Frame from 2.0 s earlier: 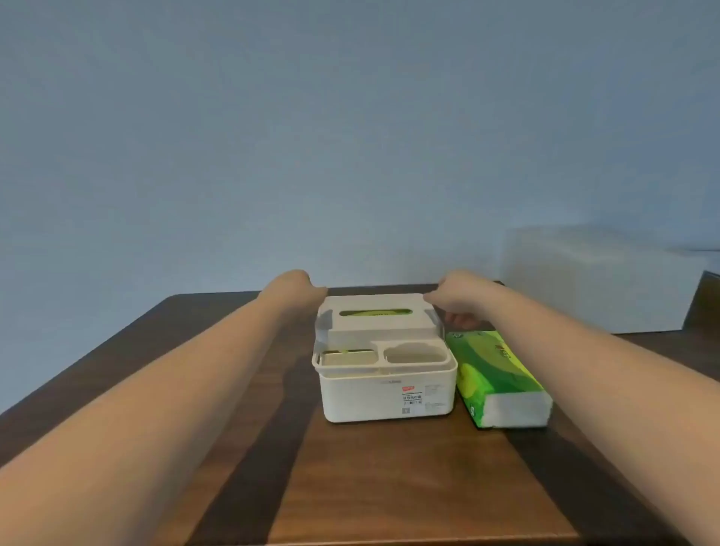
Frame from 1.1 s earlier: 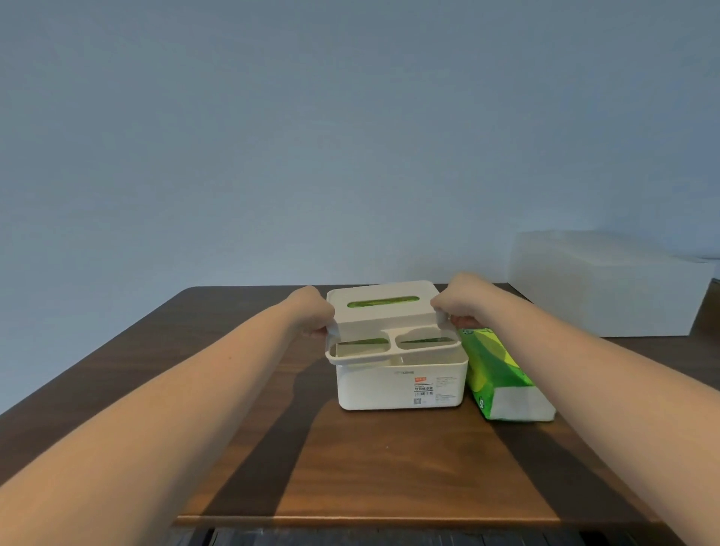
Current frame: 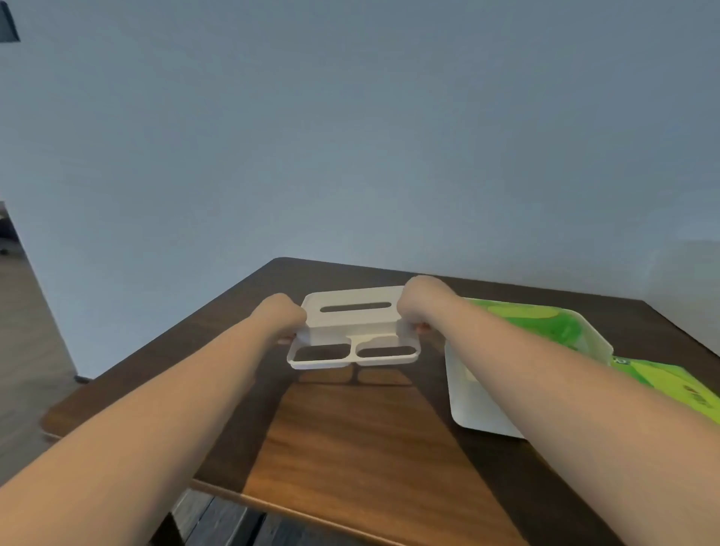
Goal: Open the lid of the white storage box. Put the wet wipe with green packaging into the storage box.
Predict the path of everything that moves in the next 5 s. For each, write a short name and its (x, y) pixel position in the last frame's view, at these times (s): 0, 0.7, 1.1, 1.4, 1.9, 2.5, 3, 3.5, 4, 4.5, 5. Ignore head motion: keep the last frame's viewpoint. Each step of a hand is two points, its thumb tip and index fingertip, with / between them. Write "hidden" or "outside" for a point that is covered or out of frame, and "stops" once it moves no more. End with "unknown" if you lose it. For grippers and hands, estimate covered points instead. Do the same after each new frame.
white slotted storage box lid: (354, 325) (334, 342) (362, 331) stops
flat green wipe pack: (529, 322) (529, 322) (529, 322) (529, 322) (531, 333) (531, 267) (475, 263) (453, 299) (445, 305) stops
full green wipe pack: (673, 387) (673, 387) (673, 387) (673, 387) (673, 387) (676, 416) (645, 298) (557, 287) (539, 332) (545, 337) (531, 329)
left hand: (287, 330)/(294, 330) (277, 333)/(277, 331) (301, 305)/(303, 305) (381, 293)/(382, 300) (503, 328)/(485, 299) (483, 247)/(480, 253) (433, 255)/(437, 260) (430, 296)/(437, 296) (440, 302)/(427, 294) (398, 296)/(394, 284) (316, 307)/(313, 303)
right hand: (416, 319)/(417, 324) (392, 356)/(400, 352) (423, 309)/(420, 322) (515, 289)/(511, 300) (622, 361)/(637, 354) (607, 381)/(626, 349) (599, 274)/(615, 240) (512, 286)/(495, 240) (502, 348)/(463, 305) (495, 344)/(466, 296) (416, 286)/(414, 271)

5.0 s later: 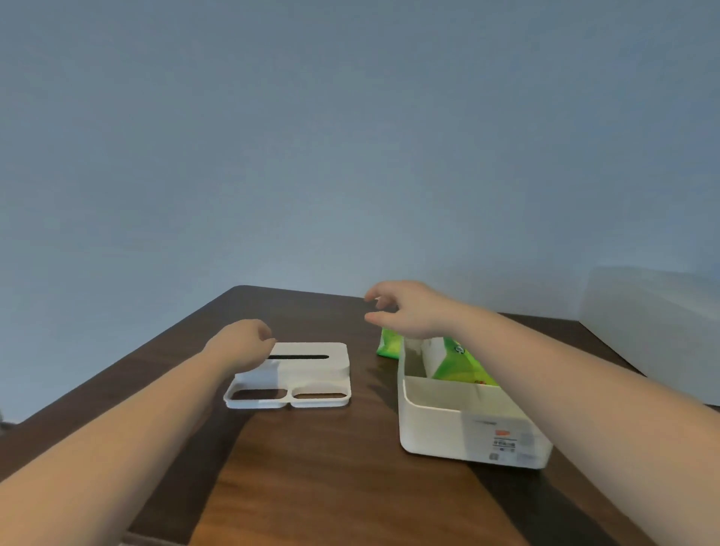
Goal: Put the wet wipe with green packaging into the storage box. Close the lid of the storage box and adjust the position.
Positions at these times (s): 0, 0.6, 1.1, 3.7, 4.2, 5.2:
white slotted storage box lid: (290, 373) (287, 372) (291, 360) (473, 367) (494, 374) (503, 385)
full green wipe pack: (459, 361) (459, 361) (459, 361) (459, 361) (459, 361) (477, 355)
left hand: (269, 336)/(268, 332) (250, 350)/(240, 349) (257, 345)/(250, 348) unknown
right hand: (365, 315)/(365, 299) (335, 353)/(339, 349) (334, 342)/(338, 335) (512, 349)/(509, 351) (533, 354)/(521, 367) (544, 398)/(523, 401)

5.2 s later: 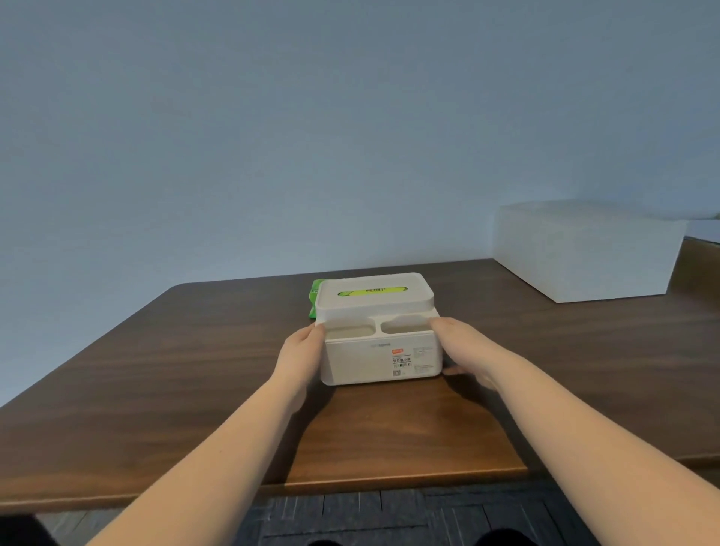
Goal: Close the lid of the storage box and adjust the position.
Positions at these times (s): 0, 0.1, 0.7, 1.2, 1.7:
white slotted storage box lid: (375, 304) (374, 304) (387, 301) (445, 270) (470, 243)
white storage box: (380, 353) (380, 354) (391, 349) (445, 309) (471, 271)
full green wipe pack: (372, 292) (372, 290) (383, 288) (440, 261) (467, 237)
left hand: (323, 323)/(339, 328) (320, 320)/(339, 329) (365, 365)/(349, 329) (420, 322)/(411, 296) (452, 281)/(442, 261)
right hand: (431, 315)/(419, 323) (429, 308)/(418, 321) (424, 360)/(428, 323) (478, 319)/(482, 292) (497, 277)/(504, 260)

